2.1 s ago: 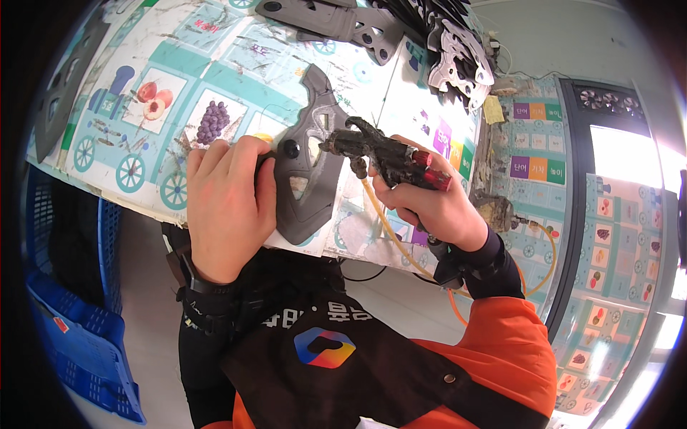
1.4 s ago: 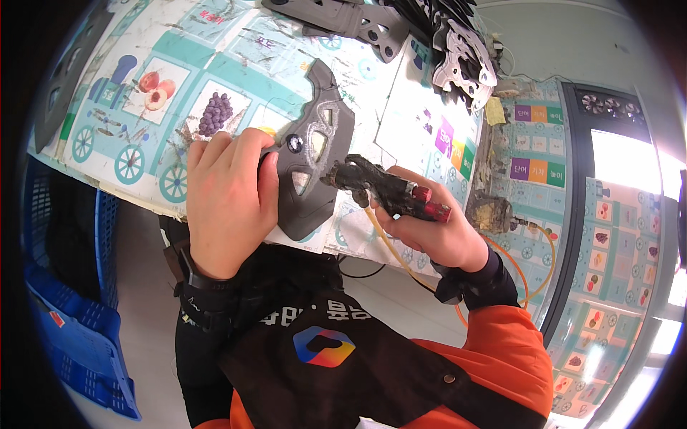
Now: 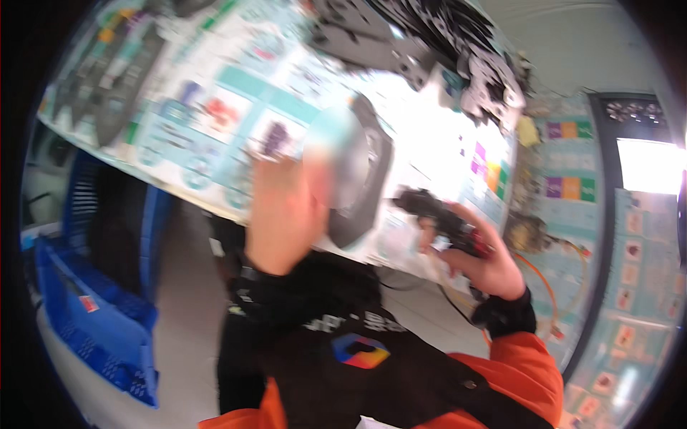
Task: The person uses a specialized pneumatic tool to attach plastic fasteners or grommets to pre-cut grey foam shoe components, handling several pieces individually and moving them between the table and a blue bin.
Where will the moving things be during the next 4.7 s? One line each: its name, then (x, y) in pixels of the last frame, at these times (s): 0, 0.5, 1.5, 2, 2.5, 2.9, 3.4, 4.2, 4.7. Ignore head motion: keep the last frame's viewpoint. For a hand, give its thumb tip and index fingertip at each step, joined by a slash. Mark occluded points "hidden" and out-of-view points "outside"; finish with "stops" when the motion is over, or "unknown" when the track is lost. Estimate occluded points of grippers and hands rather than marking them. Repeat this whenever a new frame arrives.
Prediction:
black and red pneumatic spray gun: (442, 222) (445, 205) (441, 206) (436, 197) (451, 201) (456, 213) (415, 232) (405, 232) (416, 221)
grey shoe panel with cutouts: (360, 172) outside outside outside outside hidden hidden hidden hidden
grey shoe panel with cutouts: (349, 19) (349, 19) (349, 19) (349, 14) (409, 64) (374, 179) (365, 183) stops
right hand: (444, 257)/(436, 223) (445, 222)/(456, 202) (431, 232)/(453, 204) (429, 217)/(444, 207) (446, 222)/(456, 209) (459, 241)/(442, 222) (408, 259)/(399, 237) (409, 256)/(394, 230) (419, 247)/(407, 227)

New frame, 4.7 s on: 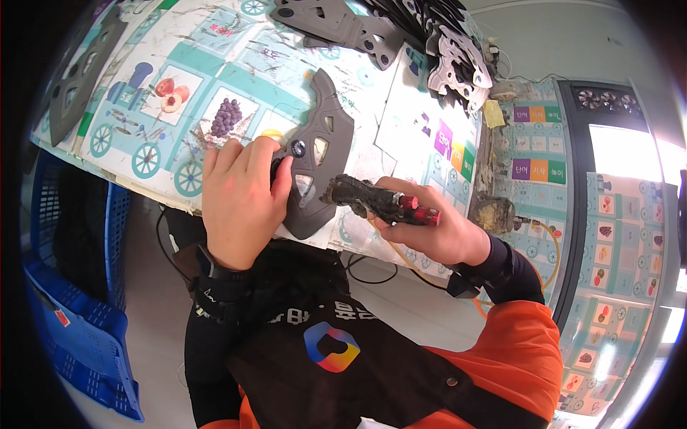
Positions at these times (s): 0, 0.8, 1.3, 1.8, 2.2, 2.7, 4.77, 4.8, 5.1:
black and red pneumatic spray gun: (381, 202) (392, 177) (398, 162) (403, 149) (402, 137) (393, 137) (385, 190) (386, 190) (376, 185)
right hand: (386, 231)/(371, 208) (392, 210)/(384, 170) (396, 196)/(387, 161) (398, 184)/(389, 153) (396, 174)/(388, 156) (384, 174)/(377, 149) (387, 227)/(379, 180) (387, 227)/(379, 180) (379, 222)/(369, 175)

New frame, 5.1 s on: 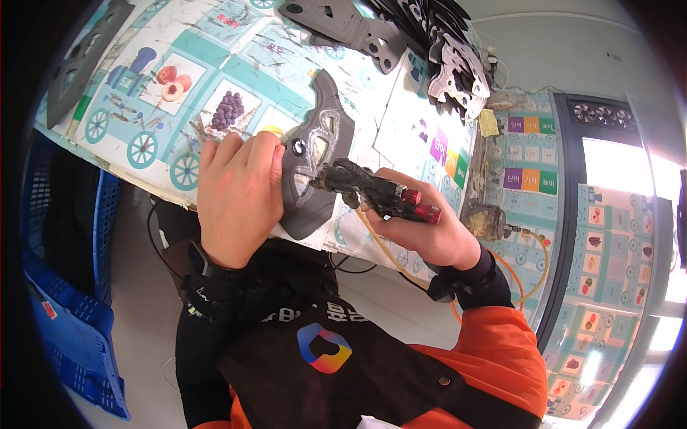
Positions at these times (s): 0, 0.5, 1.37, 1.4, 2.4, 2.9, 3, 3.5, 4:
black and red pneumatic spray gun: (376, 190) (371, 213) (406, 170) (407, 169) (400, 181) stops
grey shoe panel with cutouts: (320, 158) (319, 160) (324, 152) (330, 148) (296, 138) (295, 129) (296, 137) stops
left hand: (280, 148)/(276, 148) (280, 151)/(276, 152) (281, 155)/(277, 140) (280, 151)/(277, 135) (258, 144)/(249, 124) (251, 134)/(245, 112) (247, 138)/(245, 114) (251, 134)/(250, 108) (249, 126)/(247, 108)
right hand: (376, 227)/(367, 179) (375, 244)/(360, 215) (398, 190)/(414, 165) (400, 191)/(415, 165) (383, 227)/(388, 215) (385, 225)/(388, 214) (382, 226)/(383, 218) (394, 226)/(390, 218) (394, 229)/(383, 225)

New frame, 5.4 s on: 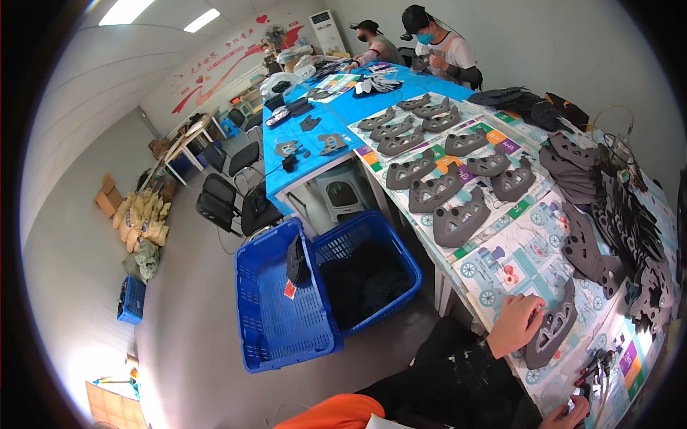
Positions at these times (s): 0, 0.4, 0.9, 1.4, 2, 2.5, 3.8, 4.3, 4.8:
left hand: (541, 313)/(542, 305) (544, 312)/(545, 305) (535, 303)/(535, 298) (532, 304)/(534, 293) (291, 419)/(253, 349) (467, 392)/(485, 362) (504, 366)/(520, 345) (510, 368)/(524, 356) (510, 354)/(521, 342)
right hand: (571, 398)/(578, 394) (571, 396)/(580, 393) (565, 403)/(566, 398) (564, 410)/(562, 406) outside (580, 426)/outside outside/(538, 427) outside (564, 401)/(543, 411)

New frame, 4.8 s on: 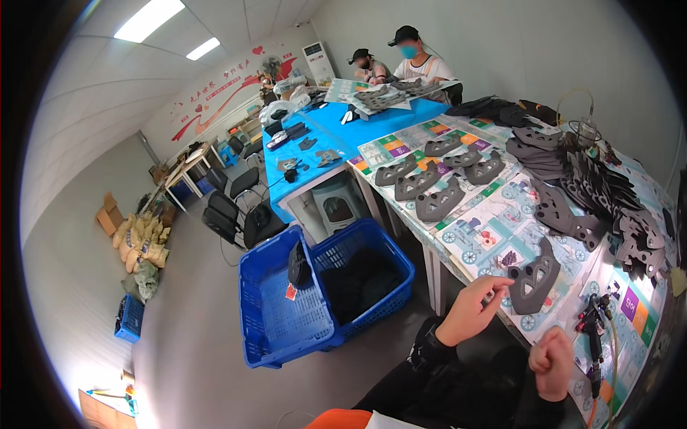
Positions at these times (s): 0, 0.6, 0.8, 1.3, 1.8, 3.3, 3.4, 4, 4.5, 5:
left hand: (500, 293)/(507, 279) (373, 314)/(356, 261) (516, 273)/(516, 264) (523, 266)/(519, 254) (532, 264)/(531, 261) (528, 264)/(527, 262) stops
right hand: (568, 335)/(549, 351) (559, 341)/(563, 339) (558, 343)/(562, 342) (560, 346)/(563, 344) (557, 335)/(555, 335) (553, 337)/(550, 336) stops

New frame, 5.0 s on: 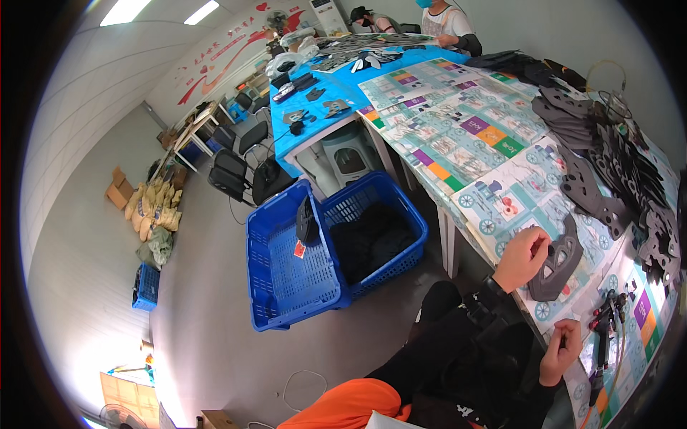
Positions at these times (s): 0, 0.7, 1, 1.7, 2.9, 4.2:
left hand: (546, 243)/(545, 241) (538, 234)/(555, 223) (501, 228)/(548, 203) (455, 221)/(411, 195) (433, 224)/(465, 204) (467, 251)/(477, 235)
right hand: (561, 328)/(559, 326) (466, 362)/(488, 311) (550, 335)/(598, 276) (571, 326)/(624, 296) (533, 316)/(572, 273) (422, 415)/(409, 399)

